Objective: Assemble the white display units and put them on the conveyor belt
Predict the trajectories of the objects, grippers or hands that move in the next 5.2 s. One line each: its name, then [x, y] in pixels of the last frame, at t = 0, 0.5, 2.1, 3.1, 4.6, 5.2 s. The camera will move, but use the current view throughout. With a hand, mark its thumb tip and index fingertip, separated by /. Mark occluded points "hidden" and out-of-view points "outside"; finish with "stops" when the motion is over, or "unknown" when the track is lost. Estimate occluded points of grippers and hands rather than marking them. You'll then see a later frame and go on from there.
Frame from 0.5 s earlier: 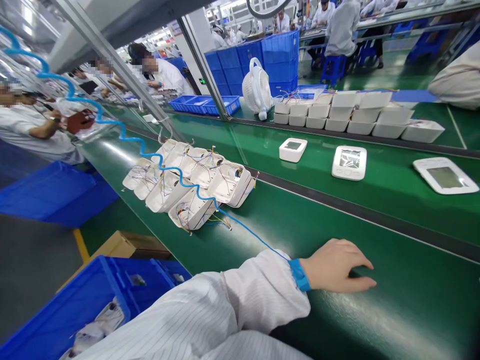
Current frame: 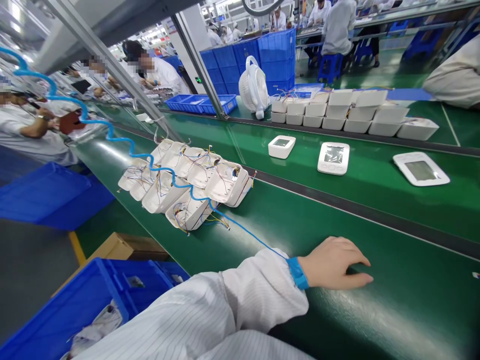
white display front panel with circuit board: [421, 169] [421, 169] [329, 218] [336, 221] [389, 267] [407, 281]
white base housing with wires: hidden hidden hidden [414, 188] [403, 323] [403, 323]
left hand: [375, 284]/[370, 268] [355, 239]/[360, 236] [335, 216]/[346, 223] [344, 226]/[349, 215] [365, 271]/[383, 260] [368, 284]/[369, 261]

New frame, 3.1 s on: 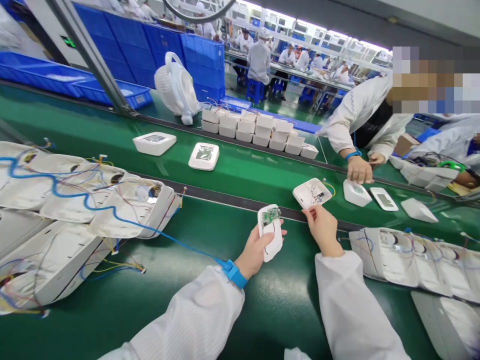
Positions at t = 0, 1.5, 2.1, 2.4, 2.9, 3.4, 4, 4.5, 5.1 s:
white display front panel with circuit board: [270, 230] [305, 256] [315, 263] [314, 264] [315, 264] [320, 269] stops
white base housing with wires: [312, 193] [328, 292] stops
left hand: [276, 231]/[278, 220] [293, 264]/[302, 250] [295, 274]/[294, 254] [294, 275]/[293, 255] [297, 276]/[298, 259] [295, 280]/[297, 259] [294, 277]/[296, 259] [292, 276]/[296, 256] [297, 275]/[300, 259]
right hand: [304, 209]/[308, 213] [309, 256]/[306, 257] [305, 263]/[306, 270] [305, 263]/[306, 270] [307, 261]/[305, 268] [305, 269]/[310, 243] [304, 267]/[310, 245] [306, 266]/[313, 241] [309, 265]/[316, 243]

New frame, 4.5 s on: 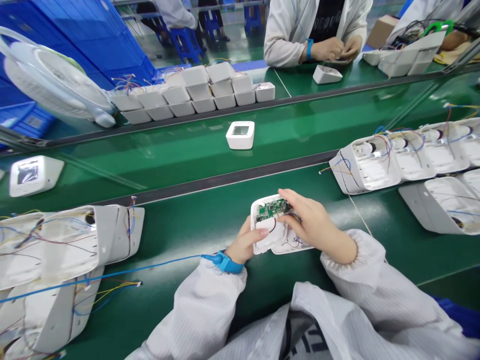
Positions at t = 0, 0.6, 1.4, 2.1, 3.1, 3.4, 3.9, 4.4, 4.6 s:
white display front panel with circuit board: [269, 222] [270, 222] [270, 222] [284, 205] [266, 216] [265, 215] [266, 214] [269, 214] [271, 214]
left hand: [269, 231]/[274, 210] [271, 229]/[278, 212] [270, 229]/[273, 212] [243, 208]/[261, 197] [278, 242]/[269, 200] [275, 242]/[271, 201] [275, 240]/[273, 201] [277, 241]/[275, 201] [279, 241]/[278, 201]
right hand: [280, 217]/[277, 191] [283, 215]/[280, 192] [279, 213]/[278, 192] [295, 209]/[294, 211] [284, 217]/[285, 218] [278, 218]/[280, 217] stops

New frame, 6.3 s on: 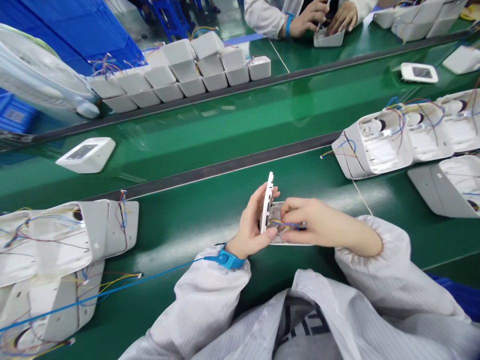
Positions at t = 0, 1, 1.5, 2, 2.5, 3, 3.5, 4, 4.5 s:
white display front panel with circuit board: [267, 203] [300, 211] [297, 226] [296, 222] [271, 218] [287, 223] [274, 213] [243, 190] [242, 216]
white base housing with wires: [290, 225] [302, 232] [294, 230] [298, 226] [276, 205] [285, 207] [278, 214] [251, 193] [248, 203]
left hand: [277, 233]/[269, 186] [286, 243]/[291, 201] [290, 254]/[300, 211] [296, 238]/[292, 196] [270, 206]/[272, 195] [277, 215]/[277, 199] [262, 198]/[267, 191] [238, 187]/[244, 177] [272, 207]/[248, 181]
right hand: [284, 237]/[284, 234] [290, 211]/[288, 211] [286, 190]/[282, 189] [287, 181]/[284, 175] [282, 195]/[281, 182] [282, 194]/[284, 192] [279, 190]/[281, 187] [272, 199]/[272, 193] [276, 207]/[270, 190]

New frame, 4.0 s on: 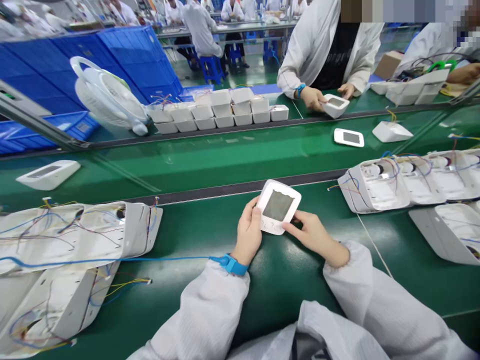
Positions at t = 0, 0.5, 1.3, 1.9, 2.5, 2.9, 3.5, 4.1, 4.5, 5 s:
white display front panel with circuit board: [277, 206] [282, 223] [288, 196] [136, 168] stops
white base housing with wires: [277, 210] [281, 216] [290, 200] [139, 171] stops
white display front panel with circuit board: [349, 137] [349, 137] [349, 137] [349, 137] [349, 137] [349, 137] [349, 137] [349, 137] [349, 137] [252, 148]
left hand: [257, 206]/[262, 198] [285, 228]/[266, 202] [285, 227]/[279, 207] [288, 232]/[287, 222] [287, 226]/[285, 207] [288, 226]/[286, 206] [287, 229]/[286, 215] [283, 229]/[284, 216] [285, 229]/[286, 215] [276, 215]/[279, 209]
right hand: [285, 221]/[284, 215] [289, 228]/[284, 212] [314, 193]/[310, 191] [263, 194]/[260, 191] [266, 193]/[262, 194] [264, 192]/[264, 187] [296, 175]/[291, 176] [285, 188]/[280, 192] [286, 189]/[282, 193] [262, 159]/[263, 148]

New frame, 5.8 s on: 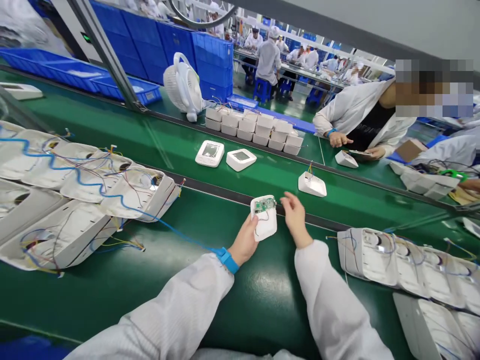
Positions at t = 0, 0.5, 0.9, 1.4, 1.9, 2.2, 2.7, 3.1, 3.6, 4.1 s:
white display front panel with circuit board: [263, 217] [257, 216] [263, 226] [283, 258] [285, 258] [291, 258] [293, 255] [291, 257] [291, 253] [291, 252]
white base housing with wires: [312, 184] [296, 191] [283, 266] [295, 282] [295, 282] [295, 282] [294, 280] [294, 285] [296, 283] [297, 281]
left hand: [258, 214]/[266, 206] [243, 204]/[261, 202] [258, 227]/[261, 209] [280, 262]/[285, 245] [280, 258]/[288, 242] [281, 261]/[288, 244] [282, 261]/[288, 244] [284, 265]/[290, 247] stops
right hand: [284, 199]/[284, 194] [300, 200]/[297, 201] [301, 250]/[298, 240] [323, 296]/[327, 282] [307, 283]/[309, 285] [319, 310]/[316, 310] [308, 268]/[305, 250] [310, 282]/[300, 261] [307, 283]/[301, 262] [311, 266]/[307, 261]

